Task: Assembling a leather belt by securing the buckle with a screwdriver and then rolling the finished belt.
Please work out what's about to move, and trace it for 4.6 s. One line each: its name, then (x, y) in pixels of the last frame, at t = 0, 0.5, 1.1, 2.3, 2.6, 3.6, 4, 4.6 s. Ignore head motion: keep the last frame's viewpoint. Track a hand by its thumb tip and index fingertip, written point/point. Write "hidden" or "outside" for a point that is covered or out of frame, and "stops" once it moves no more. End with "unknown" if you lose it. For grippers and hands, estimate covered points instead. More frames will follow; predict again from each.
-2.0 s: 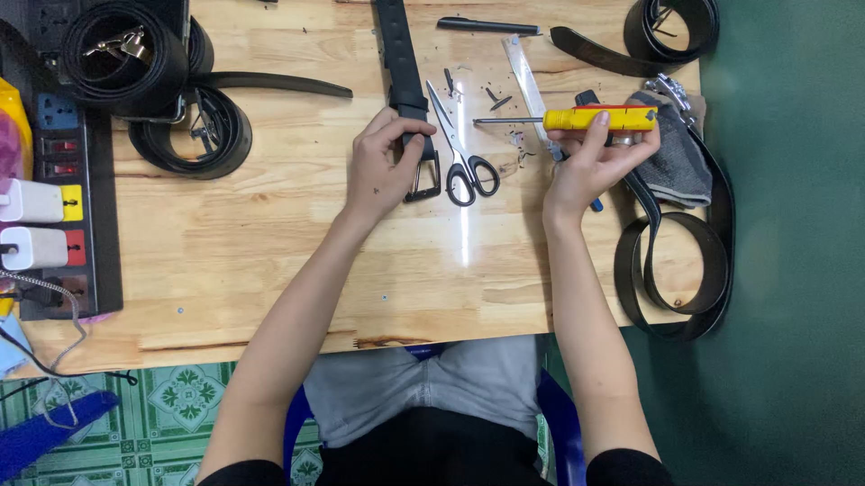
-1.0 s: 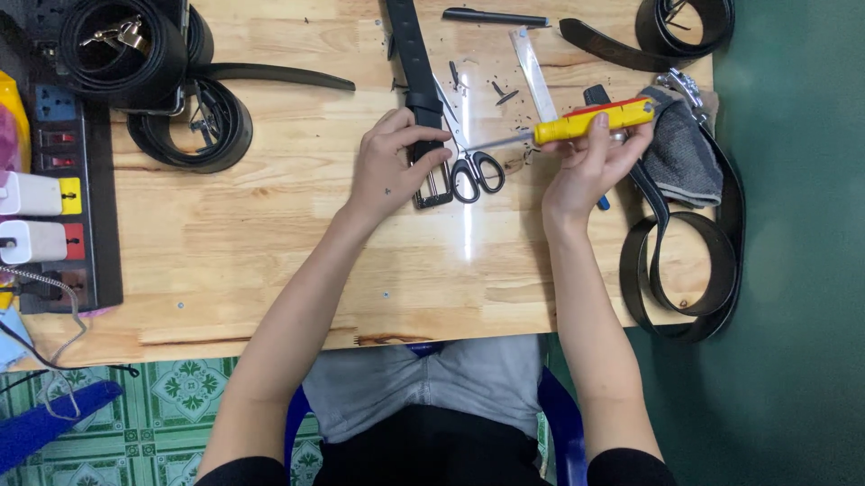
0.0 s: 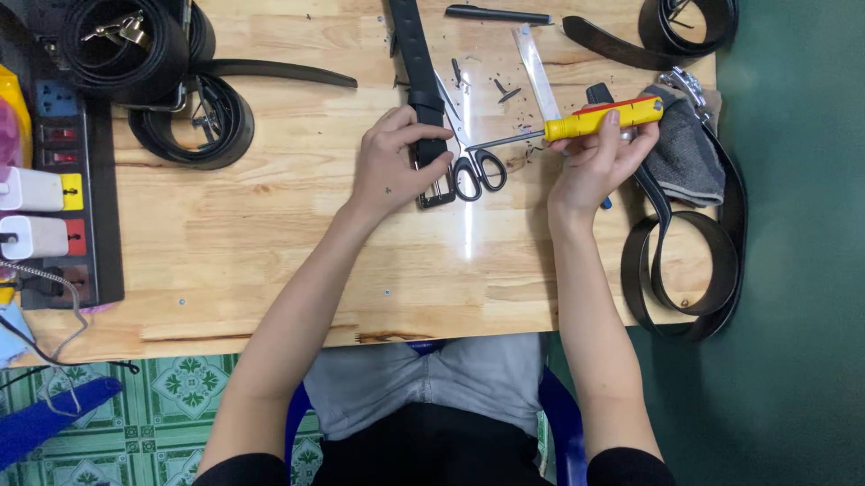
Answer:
yellow and red screwdriver: (569, 127) (551, 127) (543, 121) (561, 119) (560, 136) (542, 145) (519, 147) (425, 49)
black leather belt with punched holes and pin buckle: (422, 81) (424, 81) (416, 65) (421, 72) (425, 76) (424, 83) (418, 75) (399, 58)
left hand: (449, 157)/(450, 138) (457, 160)/(451, 144) (446, 140)/(444, 125) (438, 141)/(447, 114) (441, 147)/(444, 113) (445, 153)/(446, 117) (441, 151)/(442, 117) (429, 127)/(421, 99)
right hand: (616, 115)/(646, 108) (601, 115)/(628, 102) (590, 111)/(604, 106) (619, 120)/(635, 103) (608, 137)/(652, 111) (579, 152)/(625, 121) (528, 154)/(617, 118) (396, 65)/(392, 5)

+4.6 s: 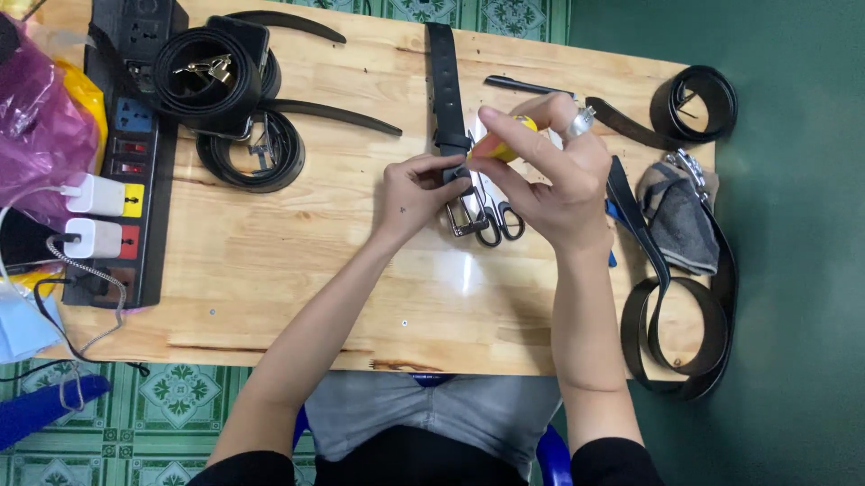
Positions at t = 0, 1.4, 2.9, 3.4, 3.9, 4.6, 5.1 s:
right hand: (470, 146)/(484, 110) (525, 137)/(502, 105) (507, 169)/(507, 107) (503, 147)/(489, 127) (512, 163)/(510, 105) (530, 149)/(501, 102) (490, 149)/(488, 117)

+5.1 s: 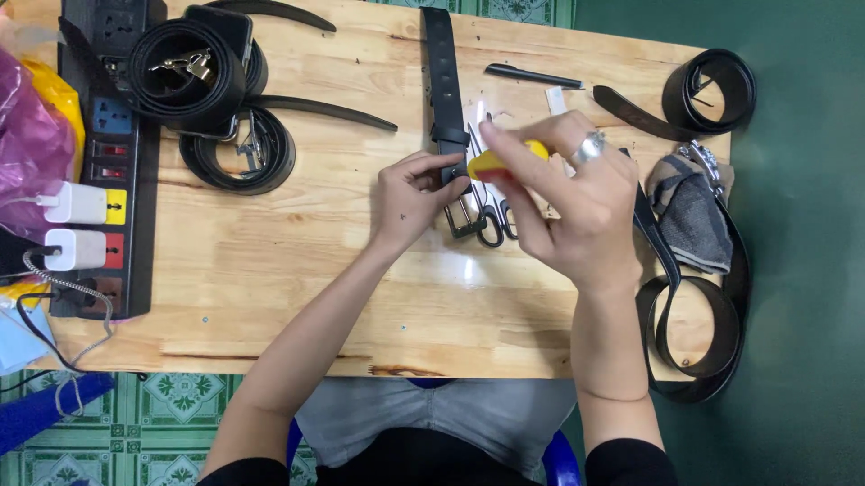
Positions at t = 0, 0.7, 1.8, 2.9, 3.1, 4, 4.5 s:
right hand: (491, 159)/(487, 126) (486, 150)/(489, 120) (509, 163)/(488, 139) (512, 163)/(498, 121) (481, 164)/(497, 121) (526, 156)/(511, 100) (524, 145)/(514, 109)

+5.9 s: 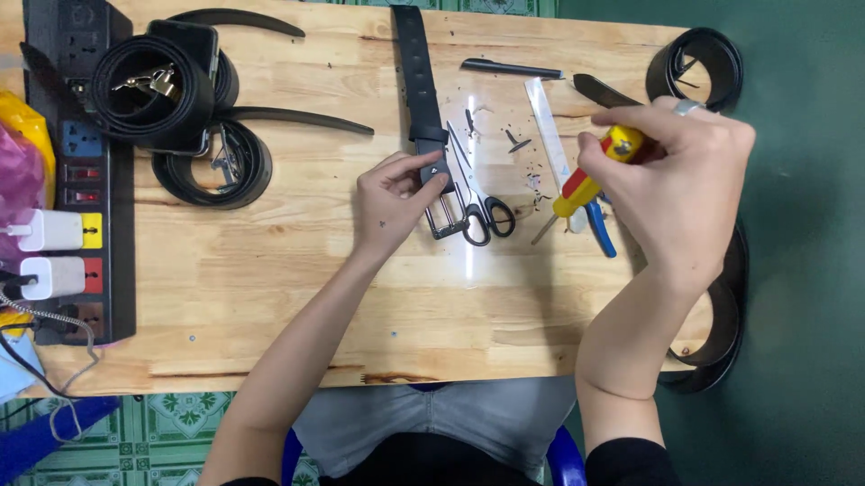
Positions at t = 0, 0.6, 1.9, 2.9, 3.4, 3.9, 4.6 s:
yellow and red screwdriver: (582, 184) (510, 174) (486, 160) (493, 169) (501, 166) (575, 186) (526, 245)
left hand: (443, 176)/(440, 154) (447, 181)/(446, 160) (449, 181)/(445, 164) (451, 181)/(444, 160) (450, 179)/(443, 154) (440, 183)/(438, 166) (421, 175)/(398, 117)
right hand: (595, 133)/(597, 119) (498, 133)/(526, 149) (464, 151)/(498, 131) (466, 166)/(505, 154) (503, 137)/(520, 152) (599, 222)/(616, 203) (525, 277)/(548, 259)

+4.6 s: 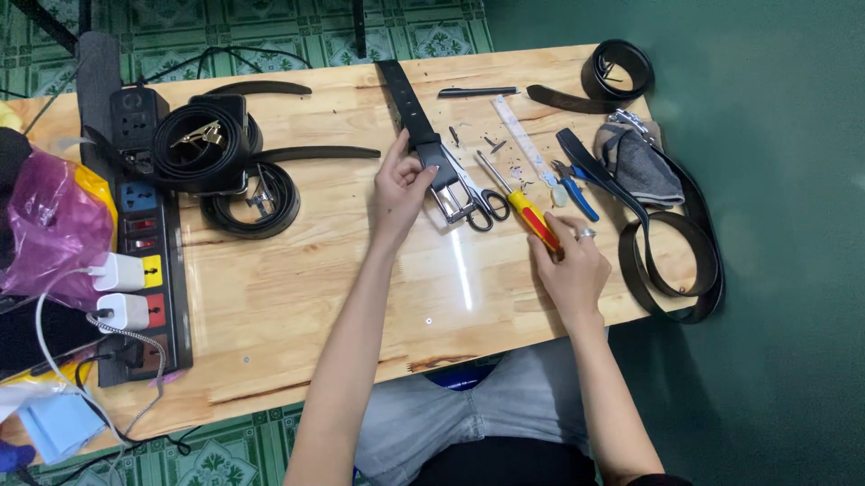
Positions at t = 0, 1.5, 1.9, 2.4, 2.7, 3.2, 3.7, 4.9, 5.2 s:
black leather belt with punched holes and pin buckle: (420, 131) (434, 135) (428, 129) (425, 126) (430, 126) (436, 129) (439, 128) (413, 146) (410, 141)
left hand: (428, 172)/(402, 131) (434, 168)/(408, 124) (442, 168)/(420, 125) (437, 158)/(433, 148) (445, 161)/(440, 149) (455, 171)/(451, 158) (454, 178)/(456, 154) (399, 145)/(388, 120) (412, 148)/(414, 135)
right hand: (530, 236)/(545, 215) (449, 198)/(478, 138) (439, 197)/(459, 145) (464, 200)/(476, 146) (456, 183)/(468, 158) (454, 179)/(464, 177) (462, 172)/(470, 167) (440, 246)/(437, 197) (448, 230)/(451, 195)

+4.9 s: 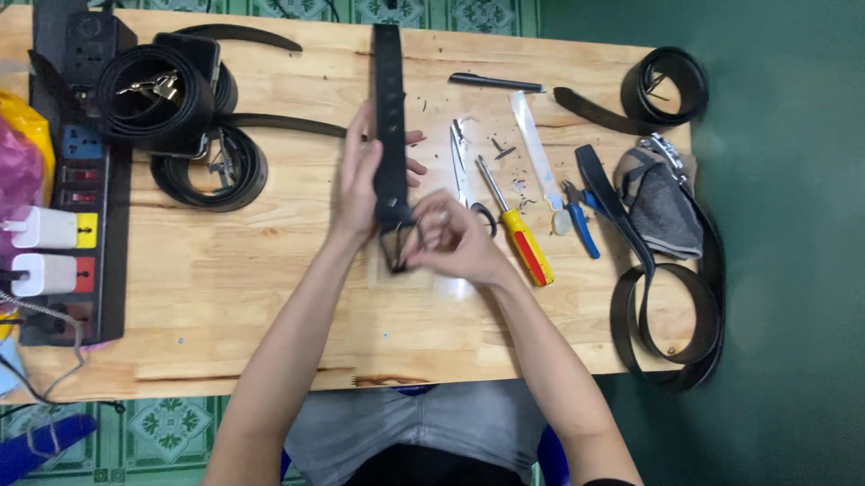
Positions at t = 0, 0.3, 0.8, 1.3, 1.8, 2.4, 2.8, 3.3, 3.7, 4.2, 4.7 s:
black leather belt with punched holes and pin buckle: (391, 146) (390, 137) (410, 130) (412, 123) (414, 123) (413, 135) (416, 159) (442, 315) (444, 439) (469, 359) (438, 181)
left hand: (374, 141)/(371, 106) (393, 145)/(401, 127) (397, 166)/(406, 122) (447, 238)/(441, 150) (450, 201)/(435, 148) (450, 199)/(437, 171) (445, 251)/(458, 236) (345, 468)/(319, 416) (291, 441)/(272, 427) (419, 467)/(439, 428) (421, 272)/(401, 236)
right hand: (401, 269)/(409, 211) (415, 251)/(427, 211) (455, 205)/(452, 195) (443, 213)/(450, 176) (441, 215)/(459, 165) (441, 200)/(461, 174) (418, 237)/(412, 202) (380, 376)/(392, 365) outside (439, 456)/(438, 459) (420, 238)/(430, 234)

